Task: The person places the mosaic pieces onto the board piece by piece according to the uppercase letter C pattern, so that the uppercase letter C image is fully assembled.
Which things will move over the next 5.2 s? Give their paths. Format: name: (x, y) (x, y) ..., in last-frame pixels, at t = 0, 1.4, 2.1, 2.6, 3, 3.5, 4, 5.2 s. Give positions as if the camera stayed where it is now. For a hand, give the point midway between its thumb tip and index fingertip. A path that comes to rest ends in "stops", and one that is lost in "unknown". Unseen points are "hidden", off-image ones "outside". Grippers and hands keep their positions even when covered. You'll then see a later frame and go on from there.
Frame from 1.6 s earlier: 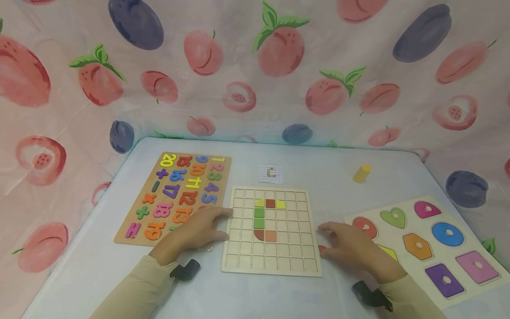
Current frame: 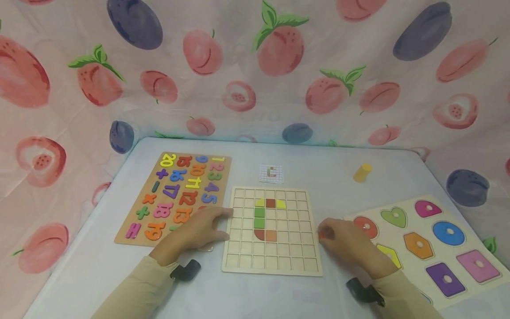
red mosaic piece: (322, 238) (324, 239) (324, 238) (323, 237) (322, 233) (310, 231) (294, 232) (282, 234)
right hand: (321, 236) (328, 237) (323, 237) (321, 237) (321, 234) (308, 232) (293, 233) (281, 234)

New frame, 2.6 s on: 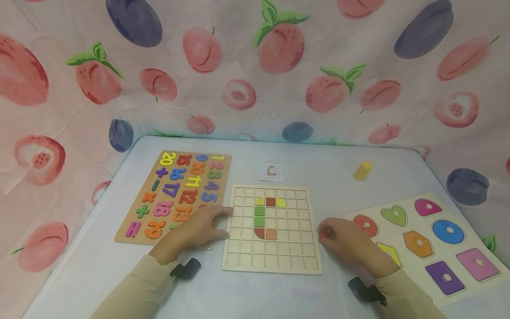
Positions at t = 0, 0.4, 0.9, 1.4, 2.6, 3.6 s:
red mosaic piece: (323, 236) (322, 232) (310, 230) (294, 230) (282, 233) (283, 234)
right hand: (321, 236) (321, 232) (308, 231) (293, 231) (281, 233) (283, 230)

